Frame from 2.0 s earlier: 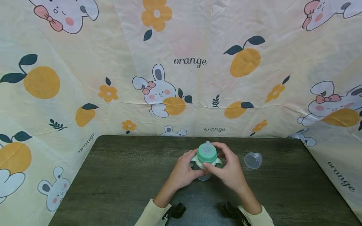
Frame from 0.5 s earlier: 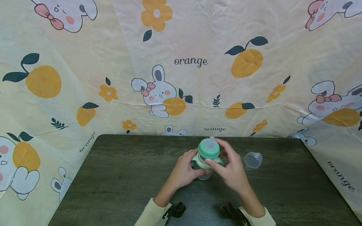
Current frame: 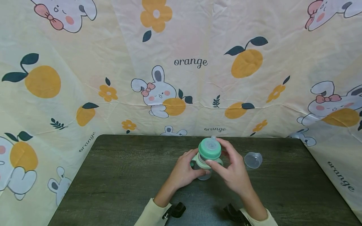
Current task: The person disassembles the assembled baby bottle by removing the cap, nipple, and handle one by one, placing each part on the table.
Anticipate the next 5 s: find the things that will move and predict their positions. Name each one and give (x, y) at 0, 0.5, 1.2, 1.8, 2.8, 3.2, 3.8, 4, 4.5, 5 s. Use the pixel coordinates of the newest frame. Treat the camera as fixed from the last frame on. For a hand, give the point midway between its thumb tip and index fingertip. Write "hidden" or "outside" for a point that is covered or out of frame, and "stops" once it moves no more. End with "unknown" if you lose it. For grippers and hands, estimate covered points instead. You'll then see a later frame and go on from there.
green-collared bottle nipple with straw: (210, 148) (212, 147) (215, 148) (220, 148) (237, 143) (247, 139) stops
right hand: (210, 150) (212, 149) (215, 150) (221, 150) (238, 145) (247, 141) stops

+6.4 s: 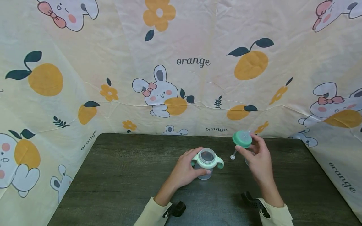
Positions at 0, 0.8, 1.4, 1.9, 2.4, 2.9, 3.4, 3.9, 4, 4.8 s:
green-collared bottle nipple with straw: (243, 139) (243, 138) (242, 140) (238, 145) (235, 151) (233, 156) (233, 156) stops
right hand: (244, 140) (243, 140) (243, 141) (239, 147) (236, 153) (234, 157) (233, 157) stops

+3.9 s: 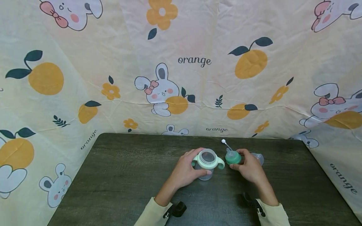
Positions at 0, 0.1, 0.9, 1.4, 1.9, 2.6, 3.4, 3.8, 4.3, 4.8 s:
right hand: (234, 158) (234, 158) (233, 161) (232, 162) (232, 162) (233, 159) (221, 162) stops

